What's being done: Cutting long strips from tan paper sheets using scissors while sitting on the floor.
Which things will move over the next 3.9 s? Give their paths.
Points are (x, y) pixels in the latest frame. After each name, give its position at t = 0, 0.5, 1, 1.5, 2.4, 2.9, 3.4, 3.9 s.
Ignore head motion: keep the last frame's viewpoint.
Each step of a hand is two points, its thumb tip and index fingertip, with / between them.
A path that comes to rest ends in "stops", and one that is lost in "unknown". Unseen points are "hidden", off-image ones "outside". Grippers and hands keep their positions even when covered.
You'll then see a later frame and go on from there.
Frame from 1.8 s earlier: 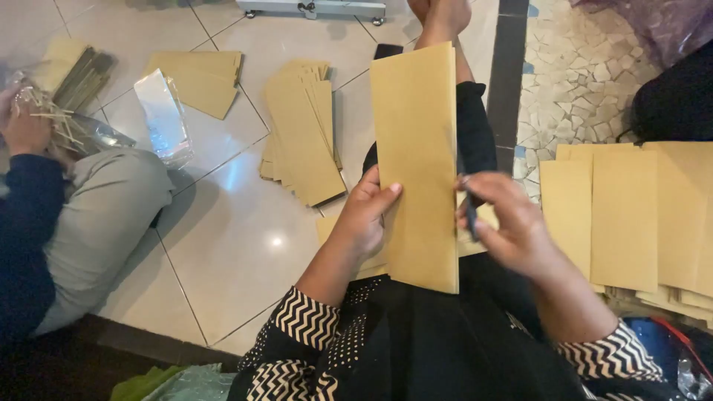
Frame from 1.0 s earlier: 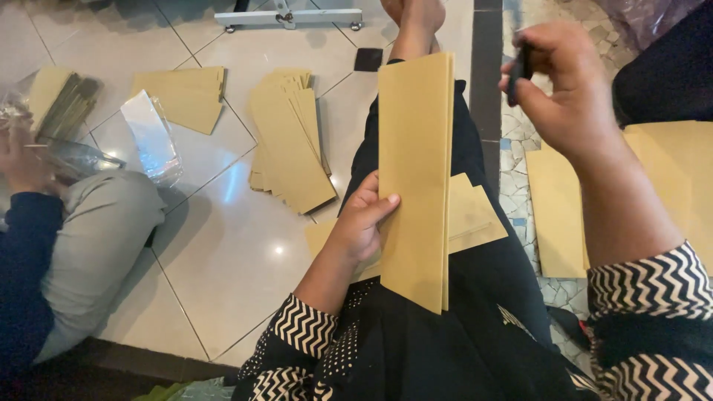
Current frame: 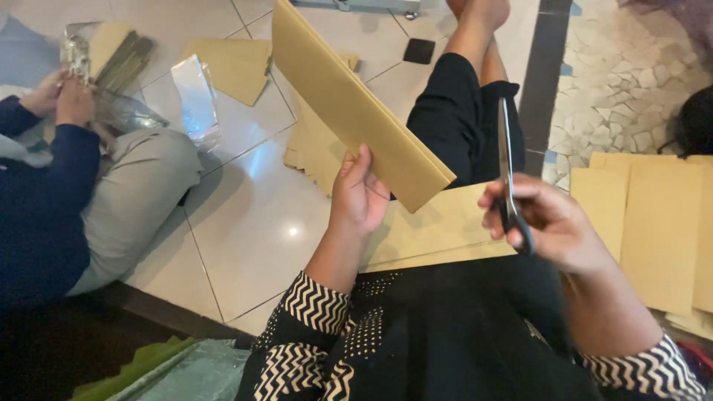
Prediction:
black-handled scissors: (509, 189) (482, 236) (476, 232) (473, 236) (471, 242) (467, 235) (463, 231) (477, 234)
folded tan paper sheet: (362, 111) (342, 115) (351, 114) (345, 115) (358, 120) (362, 117) (349, 110) (395, 126)
left hand: (364, 148)/(367, 132) (350, 146)/(356, 130) (359, 147)/(363, 144) (357, 148)/(360, 144) (378, 159)/(379, 151) (378, 156)/(380, 148) (372, 154)/(373, 143) (398, 163)/(399, 154)
right hand: (512, 243)/(503, 192) (517, 285)/(473, 245) (511, 281)/(462, 240) (506, 281)/(466, 246) (497, 284)/(465, 247) (487, 282)/(468, 240) (471, 267)/(462, 222) (489, 277)/(467, 220)

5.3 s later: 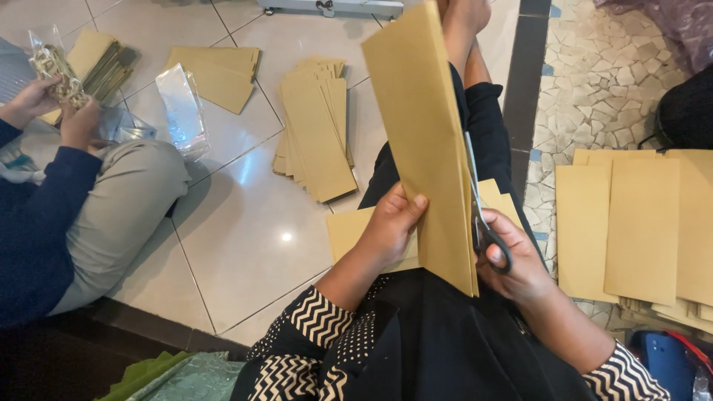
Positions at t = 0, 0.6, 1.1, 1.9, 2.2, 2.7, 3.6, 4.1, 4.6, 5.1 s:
black-handled scissors: (479, 212) (487, 196) (492, 187) (505, 168) (512, 160) (528, 149) (514, 216) (475, 242) (467, 239) (462, 234)
folded tan paper sheet: (429, 150) (441, 160) (446, 164) (459, 175) (463, 181) (471, 186) (365, 131) (348, 126) stops
left hand: (425, 196)/(426, 185) (438, 204)/(441, 194) (446, 211)/(448, 202) (449, 217)/(453, 209) (451, 221)/(455, 212) (453, 225)/(459, 216) (370, 159)/(376, 149) (347, 151)/(353, 145) (349, 155)/(355, 148) (353, 158)/(356, 148)
right hand: (487, 255)/(466, 216) (493, 239)/(479, 204) (498, 231)/(487, 198) (509, 213)/(496, 180) (518, 204)/(498, 169) (536, 189)/(512, 156) (545, 262)/(502, 227) (509, 286)/(463, 251) (499, 282)/(457, 249) (499, 274)/(453, 242)

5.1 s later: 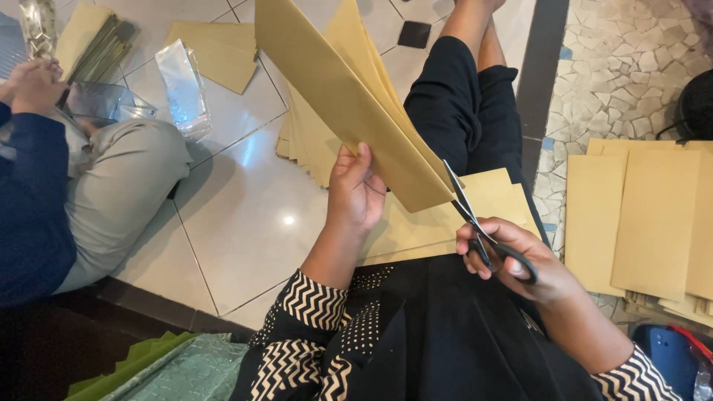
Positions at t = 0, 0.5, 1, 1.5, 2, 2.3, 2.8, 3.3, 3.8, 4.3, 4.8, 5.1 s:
black-handled scissors: (475, 225) (472, 227) (473, 225) (461, 241) (470, 240) (478, 226) (488, 215) (488, 208) (492, 201) (506, 190) (521, 175) (532, 168)
folded tan paper sheet: (356, 109) (360, 109) (378, 111) (360, 101) (391, 110) (396, 112) (423, 120) (433, 131) (443, 134) (457, 141) (470, 148) (476, 152)
left hand: (362, 143)/(365, 131) (364, 142)/(366, 130) (381, 149)/(382, 133) (374, 157)/(375, 137) (399, 152)/(398, 138) (403, 154)/(405, 138) (417, 161)/(420, 146) (432, 175)/(435, 160) (442, 184)/(445, 170) (447, 195)/(449, 183) (452, 203)/(453, 195) (451, 206)/(452, 202)
right hand: (512, 268)/(464, 232) (505, 272)/(465, 240) (499, 267)/(464, 231) (483, 302)/(463, 250) (491, 290)/(465, 232) (497, 275)/(473, 229) (499, 259)/(483, 215) (497, 255)/(479, 211) (495, 253)/(486, 210) (513, 239)/(495, 195) (530, 225)/(505, 178) (537, 219)/(513, 170)

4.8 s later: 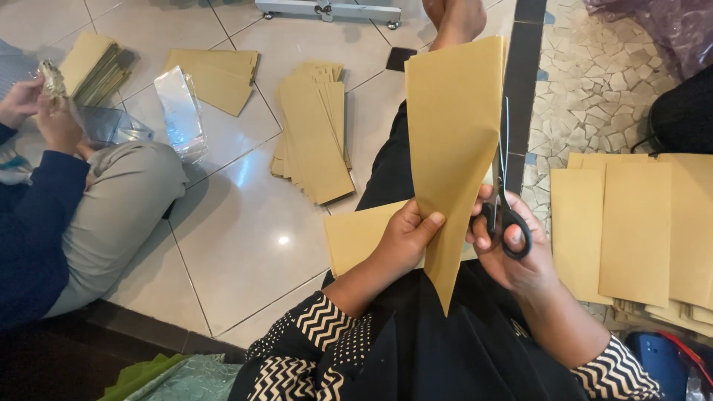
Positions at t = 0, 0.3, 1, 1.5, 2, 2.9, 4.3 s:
black-handled scissors: (500, 185) (510, 178) (522, 155) (539, 148) (604, 181) (597, 181) (617, 175)
folded tan paper sheet: (453, 162) (458, 164) (467, 172) (475, 177) (438, 135) (313, 140) (290, 128)
folded tan paper sheet: (365, 232) (365, 232) (365, 232) (365, 232) (365, 232) (365, 232) (406, 216)
left hand: (438, 214)/(439, 206) (438, 216)/(439, 213) (447, 216)/(449, 213) (452, 221)/(454, 217) (417, 188)/(422, 174) (308, 152)/(288, 145) (409, 242)/(408, 185)
right hand: (511, 231)/(486, 188) (517, 225)/(493, 180) (528, 203)/(508, 163) (544, 193)/(520, 156) (616, 190)/(609, 134) (608, 181)/(601, 151) (613, 211)/(596, 171)

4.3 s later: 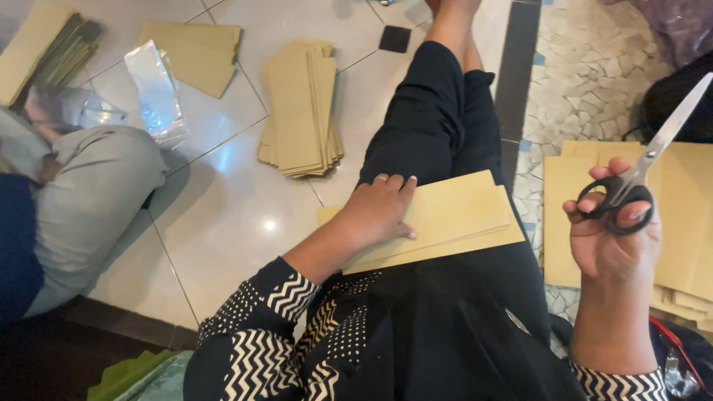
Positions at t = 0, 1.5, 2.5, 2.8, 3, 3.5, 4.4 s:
black-handled scissors: (641, 170) (464, 260) (462, 222) (459, 217) (459, 218) (468, 212) (472, 205)
folded tan paper sheet: (429, 217) (336, 117) (347, 102) (346, 102) (345, 103) (372, 108) (380, 105)
left hand: (415, 236)/(413, 176) (329, 118)/(327, 96) (376, 147)/(345, 109) (375, 148)/(346, 107) (375, 149)/(345, 105) (396, 163)/(370, 116) (399, 160)/(373, 114)
right hand: (638, 208)/(615, 164) (497, 302)/(453, 265) (489, 271)/(459, 228) (480, 266)/(458, 230) (479, 270)/(462, 235) (485, 259)/(460, 220) (491, 251)/(467, 195)

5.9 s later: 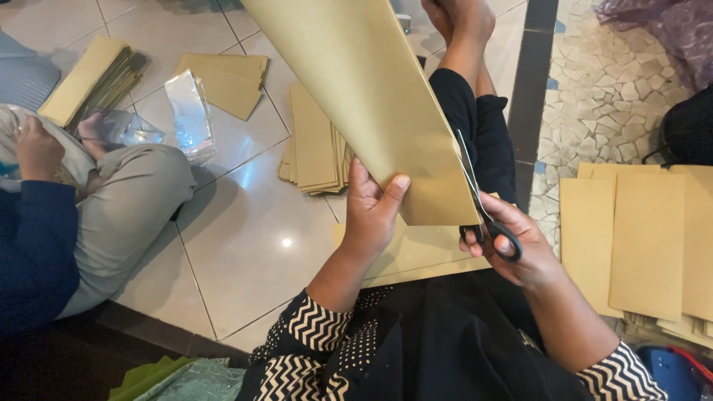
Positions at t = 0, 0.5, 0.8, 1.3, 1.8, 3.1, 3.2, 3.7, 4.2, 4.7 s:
black-handled scissors: (478, 203) (479, 202) (479, 202) (484, 198) (492, 195) (476, 211) (476, 211) (481, 202) (493, 196) (505, 182)
folded tan paper sheet: (381, 109) (392, 116) (398, 119) (415, 126) (426, 138) (420, 182) (420, 183) (431, 188) (441, 195) (455, 199)
left hand: (402, 176)/(375, 136) (410, 184)/(384, 143) (415, 192)/(389, 150) (427, 205)/(408, 163) (434, 219)/(419, 176) (409, 196)/(420, 196) (409, 197)/(419, 197) (423, 202)/(431, 212) (428, 211)/(440, 215) (439, 215)/(450, 221)
right hand: (499, 245)/(476, 195) (495, 236)/(476, 205) (491, 235)/(473, 203) (496, 233)/(475, 204) (503, 238)/(487, 204) (494, 257)/(478, 226) (492, 254)/(478, 224) (495, 249)/(481, 220) (505, 237)/(492, 206) (519, 227)/(505, 194)

